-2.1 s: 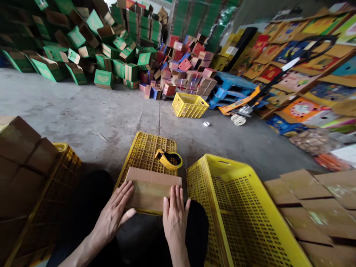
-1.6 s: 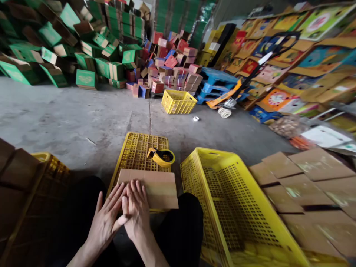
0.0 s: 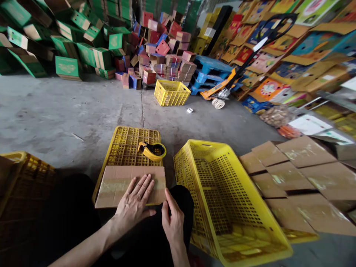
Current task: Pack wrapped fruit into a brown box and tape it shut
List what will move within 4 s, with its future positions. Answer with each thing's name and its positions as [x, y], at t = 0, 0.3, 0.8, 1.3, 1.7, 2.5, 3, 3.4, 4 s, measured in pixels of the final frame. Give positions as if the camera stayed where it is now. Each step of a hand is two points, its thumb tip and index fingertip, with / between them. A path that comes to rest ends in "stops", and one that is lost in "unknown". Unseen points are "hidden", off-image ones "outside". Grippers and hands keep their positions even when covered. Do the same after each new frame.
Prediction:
left hand: [157, 209]/[155, 180] [156, 209]/[155, 181] [155, 208]/[155, 181] [142, 207]/[145, 184] [114, 207]/[120, 186] [122, 206]/[115, 180] [98, 206]/[104, 189] [86, 199]/[98, 183] [119, 209]/[119, 183]
right hand: [166, 202]/[165, 188] [166, 197]/[163, 186] [159, 192]/[157, 180] [151, 186]/[156, 172] [151, 185]/[156, 171] [129, 194]/[139, 177] [118, 196]/[128, 177] [99, 197]/[100, 179] [127, 200]/[127, 185]

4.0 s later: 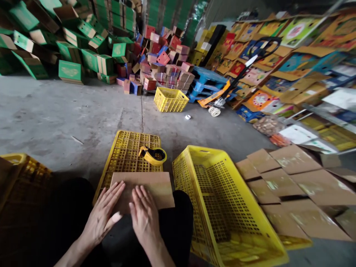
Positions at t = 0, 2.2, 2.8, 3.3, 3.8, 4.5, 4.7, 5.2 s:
small brown taped cardboard box: [141, 191] [136, 188] [135, 187] [137, 185] [133, 180] [129, 181] stops
left hand: [123, 214]/[123, 187] [147, 246]/[148, 191] [112, 225]/[117, 199] [118, 219]/[122, 202] [114, 211]/[121, 199] [115, 219]/[120, 204] [115, 214]/[120, 202] [115, 219]/[119, 203]

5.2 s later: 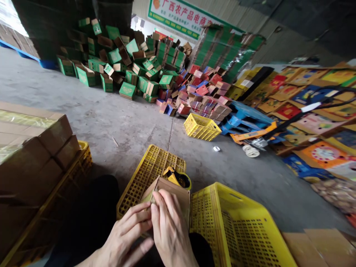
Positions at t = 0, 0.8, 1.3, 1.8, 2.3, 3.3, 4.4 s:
small brown taped cardboard box: [167, 204] [172, 216] [175, 221] [176, 222] [175, 219] [175, 222] [159, 208]
left hand: [148, 239]/[156, 224] [143, 237]/[152, 219] [153, 243]/[168, 224] [157, 237]/[167, 227] [162, 244]/[163, 238] [136, 236]/[152, 208] [142, 211]/[143, 190]
right hand: [156, 205]/[152, 191] [151, 247]/[157, 216] [175, 260]/[177, 237] [192, 252]/[188, 222] [149, 261]/[168, 211] [158, 255]/[176, 209] [178, 229]/[184, 215]

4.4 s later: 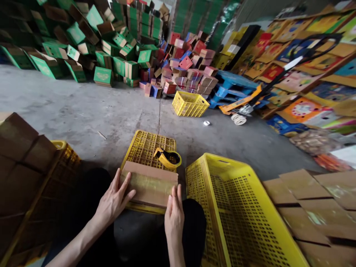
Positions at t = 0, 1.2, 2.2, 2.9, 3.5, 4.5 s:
left hand: [132, 191]/[130, 172] [143, 207]/[149, 180] [128, 197]/[127, 174] [128, 200]/[123, 177] [144, 203]/[140, 175] [152, 210]/[153, 176]
right hand: [169, 198]/[174, 186] [158, 195]/[164, 180] [135, 187]/[140, 174] [139, 190]/[140, 178] [172, 193]/[176, 180] [173, 192]/[176, 180]

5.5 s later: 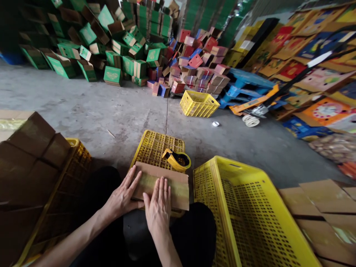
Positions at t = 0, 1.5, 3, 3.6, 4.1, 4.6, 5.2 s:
small brown taped cardboard box: [160, 187] [157, 189] [153, 178] [175, 187] [176, 184] [178, 184] [179, 185]
left hand: [144, 200]/[141, 172] [135, 194]/[128, 176] [162, 209]/[163, 173] [192, 216]/[189, 187] [186, 208]/[192, 187] [175, 209]/[174, 174] [173, 205]/[175, 176]
right hand: [144, 192]/[159, 177] [165, 198]/[174, 185] [174, 201]/[174, 191] unknown

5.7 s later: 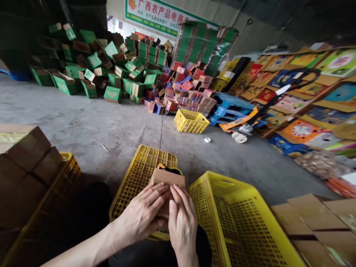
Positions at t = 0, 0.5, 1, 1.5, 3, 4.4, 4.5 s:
small brown taped cardboard box: [167, 194] [167, 196] [166, 194] [166, 198] [159, 204] [159, 196] [158, 196]
left hand: [164, 220]/[172, 194] [160, 227]/[166, 199] [156, 222]/[161, 202] [141, 220]/[146, 197] [134, 204]/[135, 189] [154, 219]/[148, 186] [158, 220]/[153, 187]
right hand: [175, 202]/[170, 188] [178, 208]/[171, 201] [164, 203]/[163, 200] [150, 216]/[166, 188] [182, 222]/[186, 209] [168, 208]/[171, 191] [168, 207]/[171, 191]

